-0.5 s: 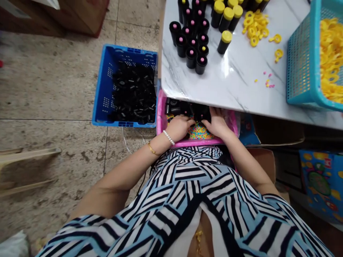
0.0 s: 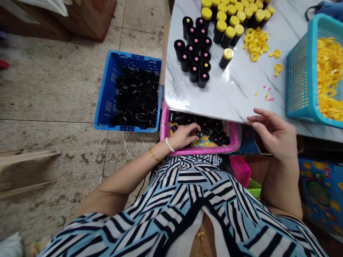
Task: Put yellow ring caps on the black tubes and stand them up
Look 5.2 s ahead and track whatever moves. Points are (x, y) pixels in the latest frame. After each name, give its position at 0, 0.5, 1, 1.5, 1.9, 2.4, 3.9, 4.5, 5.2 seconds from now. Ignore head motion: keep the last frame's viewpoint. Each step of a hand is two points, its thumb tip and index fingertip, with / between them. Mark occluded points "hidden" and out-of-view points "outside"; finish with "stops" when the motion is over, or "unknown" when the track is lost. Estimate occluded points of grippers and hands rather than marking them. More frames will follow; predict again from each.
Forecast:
black tube: (199, 134) (201, 136) (228, 103) (223, 96) (225, 94) (225, 98) (225, 105) stops
yellow ring cap: (278, 69) (278, 69) (276, 67) (266, 65) (230, 93) (227, 96) (226, 102) stops
left hand: (197, 137)/(200, 131) (198, 139)/(203, 136) (220, 110)/(233, 104) (226, 103)/(230, 95) (225, 102)/(227, 98) (225, 100)/(226, 90) (229, 104)/(223, 103) (229, 106)/(227, 99) (229, 104)/(227, 97)
right hand: (252, 126)/(254, 110) (245, 119)/(246, 106) (273, 67)/(280, 63) (263, 67)/(262, 64) (228, 94)/(225, 90) (225, 93)/(225, 93) (223, 97)/(228, 97) (235, 100)/(231, 99) (238, 101)/(230, 91)

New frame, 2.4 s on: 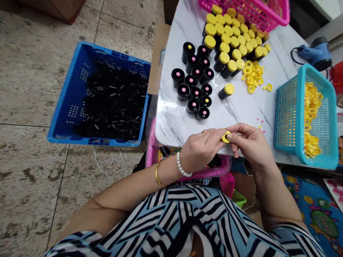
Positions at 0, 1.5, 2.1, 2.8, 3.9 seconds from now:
black tube: (225, 139) (224, 144) (226, 142) (225, 143) (221, 145)
left hand: (225, 142)/(227, 132) (227, 143)/(221, 140) (228, 146)/(226, 137) (228, 145)/(226, 136) (226, 146)/(227, 130)
right hand: (226, 136)/(225, 131) (222, 138)/(227, 136) (234, 142)/(228, 135) (237, 143)/(228, 126) (222, 146)/(223, 136)

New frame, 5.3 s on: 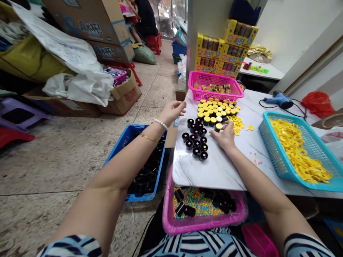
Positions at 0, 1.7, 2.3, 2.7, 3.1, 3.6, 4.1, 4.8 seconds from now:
pile of yellow ring caps: (237, 124) (237, 124) (237, 124) (237, 124) (237, 124) (237, 124) (232, 125) (231, 154)
left hand: (187, 101)/(186, 106) (203, 103)/(202, 101) (205, 95)/(202, 103) (204, 91)/(203, 99) (198, 111)/(196, 104) (194, 109)/(192, 102) (158, 166)/(160, 164) (186, 202)/(189, 195)
right hand: (210, 130)/(224, 120) (210, 122)/(209, 123) (218, 119)/(226, 115) (220, 120)/(226, 116) (219, 122)/(220, 119) (211, 124)/(211, 121) (231, 116)/(235, 115) (244, 124)/(244, 121)

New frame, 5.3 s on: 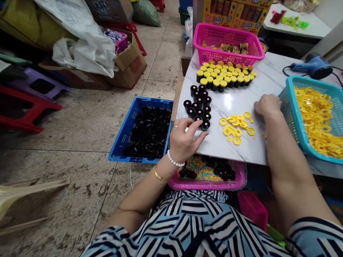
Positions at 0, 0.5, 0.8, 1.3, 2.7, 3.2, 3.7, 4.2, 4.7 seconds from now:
yellow ring cap: (260, 99) (260, 99) (260, 99) (260, 99) (243, 125) (220, 144) (227, 136) (212, 144) (211, 144)
black tube: hidden hidden hidden hidden (206, 173) (209, 147) stops
left hand: (205, 132)/(202, 123) (205, 162)/(205, 156) (193, 174)/(194, 170) (201, 171)/(202, 167) (207, 179)/(213, 171) (213, 152)/(212, 141) (206, 151)/(209, 144) (211, 148)/(213, 141) (212, 149)/(212, 146)
right hand: (255, 102)/(262, 97) (234, 135)/(232, 122) (247, 159)/(243, 153) (263, 109)/(262, 107) (243, 124)/(243, 119) (219, 140)/(220, 138) (227, 134)/(229, 131) (212, 142)/(215, 139) (211, 142)/(215, 140)

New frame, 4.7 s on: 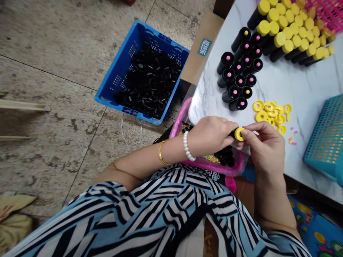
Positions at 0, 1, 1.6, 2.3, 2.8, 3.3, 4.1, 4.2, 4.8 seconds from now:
yellow ring cap: (240, 133) (242, 134) (240, 134) (274, 86) (295, 56) stops
black tube: (234, 133) (238, 135) (235, 137) (266, 91) (285, 62) stops
black tube: hidden hidden hidden hidden hidden (203, 147) (212, 160) (211, 154) (196, 148)
yellow ring cap: hidden hidden hidden hidden (281, 131) (281, 131) (290, 157) (292, 162) (273, 159)
left hand: (235, 138)/(235, 134) (241, 141)/(241, 130) (230, 141)/(238, 128) (188, 146)/(184, 142) (194, 147)/(193, 147) (202, 155)/(204, 154) (208, 167)/(216, 163) (208, 163)/(215, 158) (200, 151)/(201, 148)
right hand: (241, 131)/(245, 130) (254, 136)/(247, 132) (237, 137)/(243, 130) unknown

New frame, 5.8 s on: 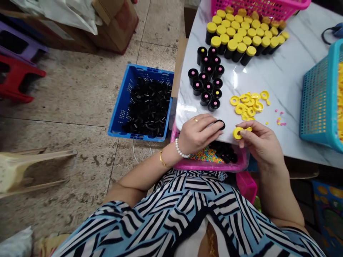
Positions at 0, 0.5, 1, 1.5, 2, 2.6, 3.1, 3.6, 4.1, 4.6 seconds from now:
black tube: (219, 126) (212, 129) (212, 131) hidden hidden hidden (227, 125) (242, 92) (257, 61) (257, 61)
yellow ring cap: (240, 133) (216, 126) (210, 126) (214, 129) (213, 126) (200, 122) (218, 114) (235, 87) (255, 56) hidden
left hand: (221, 134)/(224, 125) (220, 135)/(215, 123) (222, 135)/(219, 124) (223, 136)/(222, 122) (222, 138)/(220, 131) (220, 136)/(216, 134) (216, 137)/(217, 124) (180, 153)/(183, 152) (197, 145)/(194, 142) (201, 150)/(199, 150)
right hand: (238, 131)/(238, 126) (216, 127)/(221, 125) (217, 127)/(224, 126) (227, 128)/(225, 126) (235, 128)/(228, 123) (215, 128)/(222, 123) (225, 126)/(230, 118) (260, 58)/(270, 53) (226, 126)/(230, 113) (232, 151)/(231, 145)

